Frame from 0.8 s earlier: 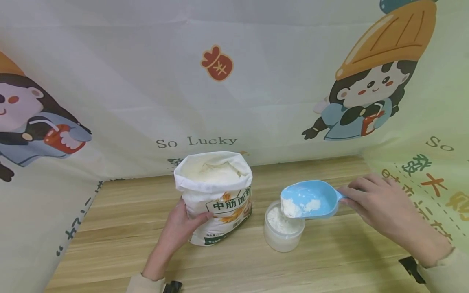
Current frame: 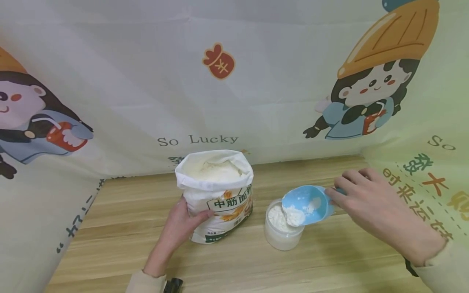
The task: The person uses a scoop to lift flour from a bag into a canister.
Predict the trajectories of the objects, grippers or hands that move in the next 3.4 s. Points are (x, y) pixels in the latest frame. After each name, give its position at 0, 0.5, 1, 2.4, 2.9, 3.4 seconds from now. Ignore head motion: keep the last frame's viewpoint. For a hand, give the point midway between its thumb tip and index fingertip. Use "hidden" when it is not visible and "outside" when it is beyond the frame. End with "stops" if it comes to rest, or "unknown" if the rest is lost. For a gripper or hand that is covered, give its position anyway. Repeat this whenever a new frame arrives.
blue plastic scoop: (309, 204) (304, 203) (304, 198) (326, 193) (323, 200) (321, 205)
right hand: (317, 191) (313, 189) (316, 187) (337, 201) (332, 207) (329, 208)

